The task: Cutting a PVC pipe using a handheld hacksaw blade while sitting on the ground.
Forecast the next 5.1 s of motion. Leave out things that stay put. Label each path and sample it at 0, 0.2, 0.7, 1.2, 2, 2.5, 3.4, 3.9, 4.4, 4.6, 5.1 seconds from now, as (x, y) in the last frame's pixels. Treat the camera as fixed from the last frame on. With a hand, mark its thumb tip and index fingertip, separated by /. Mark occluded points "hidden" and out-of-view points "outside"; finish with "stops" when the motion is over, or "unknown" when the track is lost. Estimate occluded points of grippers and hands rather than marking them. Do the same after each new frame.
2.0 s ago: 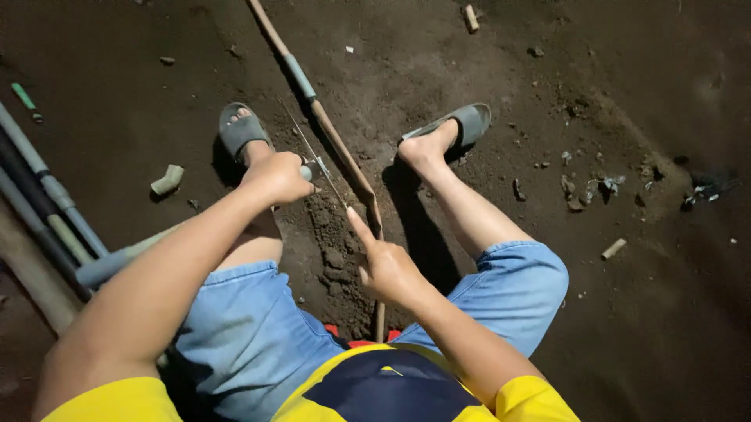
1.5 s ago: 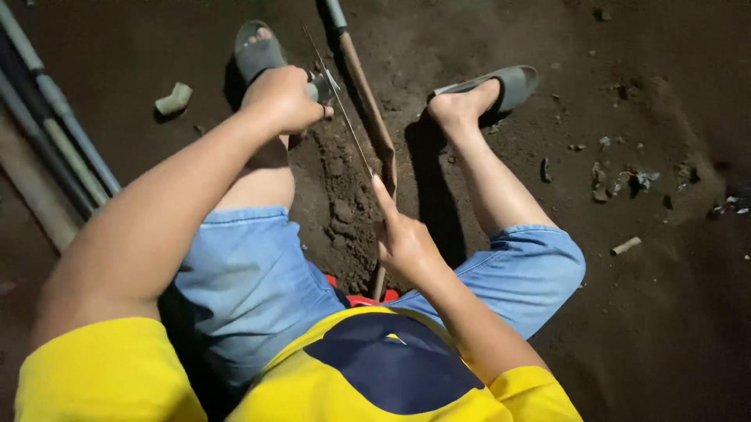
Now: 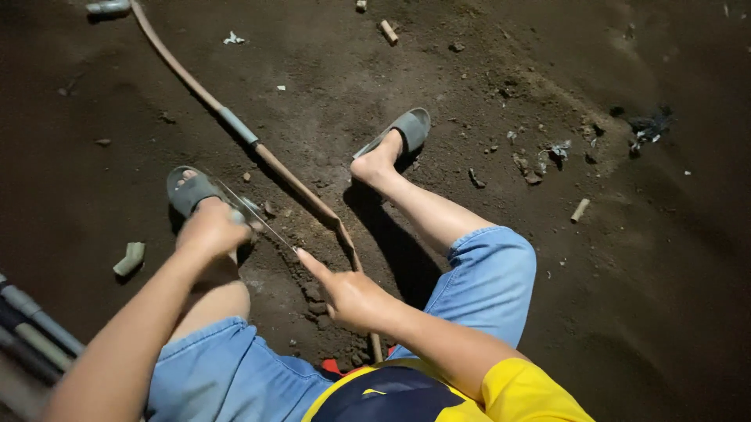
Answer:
grey PVC pipe with fitting: (164, 287) (133, 311) (136, 306) (133, 293) (132, 302) (134, 302) (139, 296) (126, 299) (123, 301) (138, 298) (124, 295)
left hand: (251, 233)/(229, 221) (252, 237)/(228, 226) (258, 232)/(237, 227) (255, 226)/(240, 223) (262, 226)/(242, 213) (257, 227)/(230, 220) (253, 226)/(230, 223) (257, 232)/(236, 227) (250, 233)/(230, 228) (249, 228)/(223, 224) (254, 232)/(232, 224)
right hand: (334, 302)/(304, 251) (335, 302)/(301, 252) (335, 292)/(302, 242) (340, 290)/(307, 242) (320, 289)/(304, 242) (314, 281)/(306, 255) (308, 286)/(301, 260) (318, 270)/(305, 254) (309, 271)/(296, 265) (318, 278)/(307, 273) (319, 280)/(311, 278)

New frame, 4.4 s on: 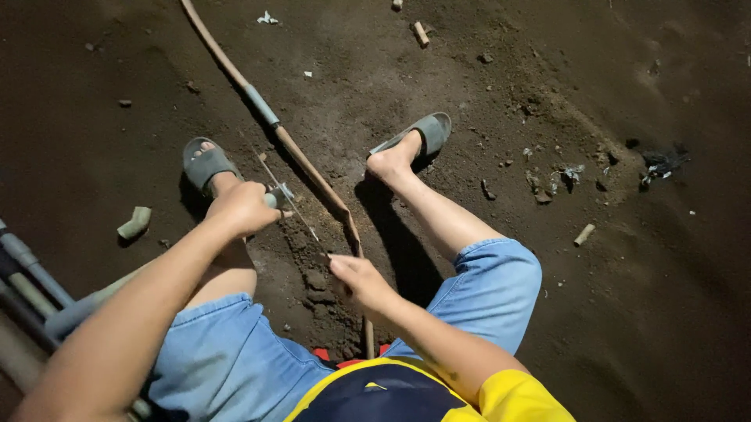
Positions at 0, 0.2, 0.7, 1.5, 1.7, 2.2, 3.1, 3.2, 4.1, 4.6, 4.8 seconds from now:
grey PVC pipe with fitting: (150, 267) (166, 266) (153, 262) (145, 264) (147, 270) (146, 267) (179, 252) (178, 257) (173, 259) (175, 260) (171, 266)
hacksaw blade: (291, 203) (289, 203) (301, 212) (295, 217) (298, 219) (303, 224) (322, 217) (317, 213) (312, 204) (322, 215) (326, 193)
left hand: (280, 217)/(259, 209) (280, 212)/(254, 205) (284, 217)/(262, 206) (284, 221)/(258, 212) (283, 220)/(261, 215) (287, 224)/(265, 213) (299, 216)/(284, 206) (303, 215)/(280, 213) (297, 222)/(283, 208) stops
right hand: (333, 263)/(320, 256) (340, 271)/(328, 264) (341, 273)/(331, 270) (330, 274)/(321, 274) (332, 274)/(324, 275) (338, 283)/(330, 286) (347, 263)/(339, 262) (352, 273)/(344, 284) (352, 275)/(344, 280) (355, 267)/(341, 280) (352, 268)/(342, 269)

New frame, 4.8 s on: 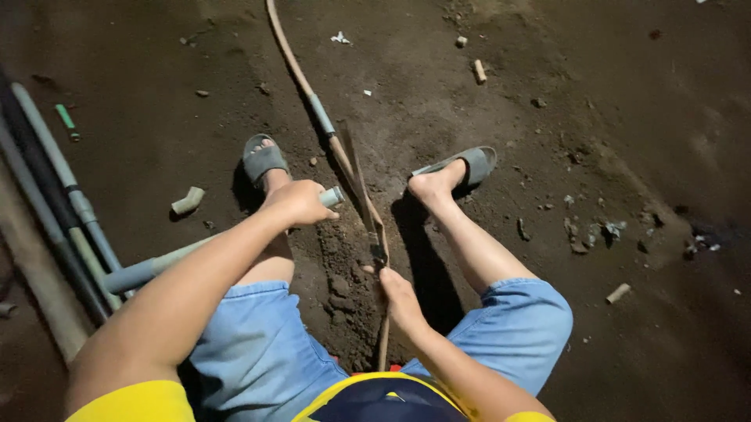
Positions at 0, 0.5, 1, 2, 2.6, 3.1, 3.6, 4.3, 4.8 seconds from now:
grey PVC pipe with fitting: (211, 243) (217, 239) (217, 233) (219, 230) (207, 226) (204, 228) (203, 231) (188, 240) (190, 241)
hacksaw blade: (363, 196) (347, 215) (344, 208) (353, 218) (356, 210) (352, 217) (351, 221) (339, 222) (335, 212)
left hand: (336, 218)/(321, 202) (336, 206)/(313, 212) (332, 210)/(311, 208) (331, 204)/(313, 201) (324, 198)/(311, 185) (328, 200)/(308, 191) (323, 205)/(309, 194) (322, 211)/(296, 212) (312, 215)/(298, 214)
right hand: (378, 271)/(366, 271) (378, 279)/(363, 277) (374, 280)/(361, 281) (379, 284)/(368, 287) (383, 281)/(370, 282) (382, 284)/(369, 287) (380, 282)/(370, 281) (366, 289)/(354, 294) (360, 280)/(350, 286)

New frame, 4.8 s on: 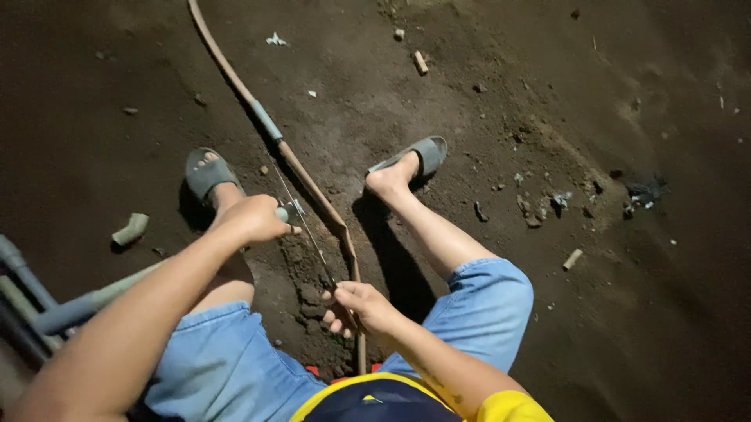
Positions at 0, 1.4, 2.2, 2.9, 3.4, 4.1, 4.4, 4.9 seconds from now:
hacksaw blade: (304, 224) (313, 233) (306, 224) (309, 234) (304, 223) (305, 223) (308, 239) (303, 229)
left hand: (282, 230)/(267, 230) (296, 229)/(270, 229) (289, 229)/(271, 221) (289, 231)/(267, 230) (293, 231)/(268, 234) (296, 237)/(272, 226) (290, 232)/(263, 235) (289, 232)/(265, 234)
right hand: (337, 290)/(327, 297) (344, 292)/(332, 304) (338, 288)/(328, 293) (337, 298)/(329, 310) (338, 293)/(330, 302) (336, 289)/(330, 300) (339, 301)/(333, 313) (336, 297)/(329, 308)

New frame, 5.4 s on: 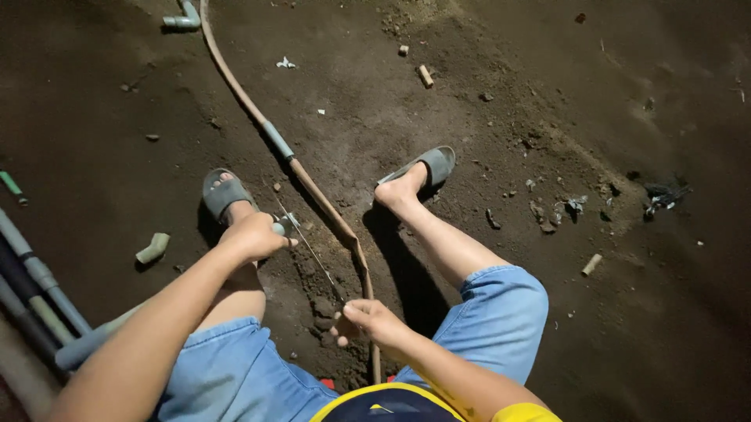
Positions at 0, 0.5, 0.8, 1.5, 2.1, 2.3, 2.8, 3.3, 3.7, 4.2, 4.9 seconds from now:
left hand: (292, 244)/(267, 251) (290, 243)/(267, 247) (292, 245)/(269, 250) (298, 249)/(275, 248) (298, 250)/(276, 247) (302, 250)/(279, 248) (298, 248)/(274, 248) (296, 251)/(280, 243) (300, 251)/(285, 241) (297, 248)/(274, 249) (295, 254)/(276, 245)

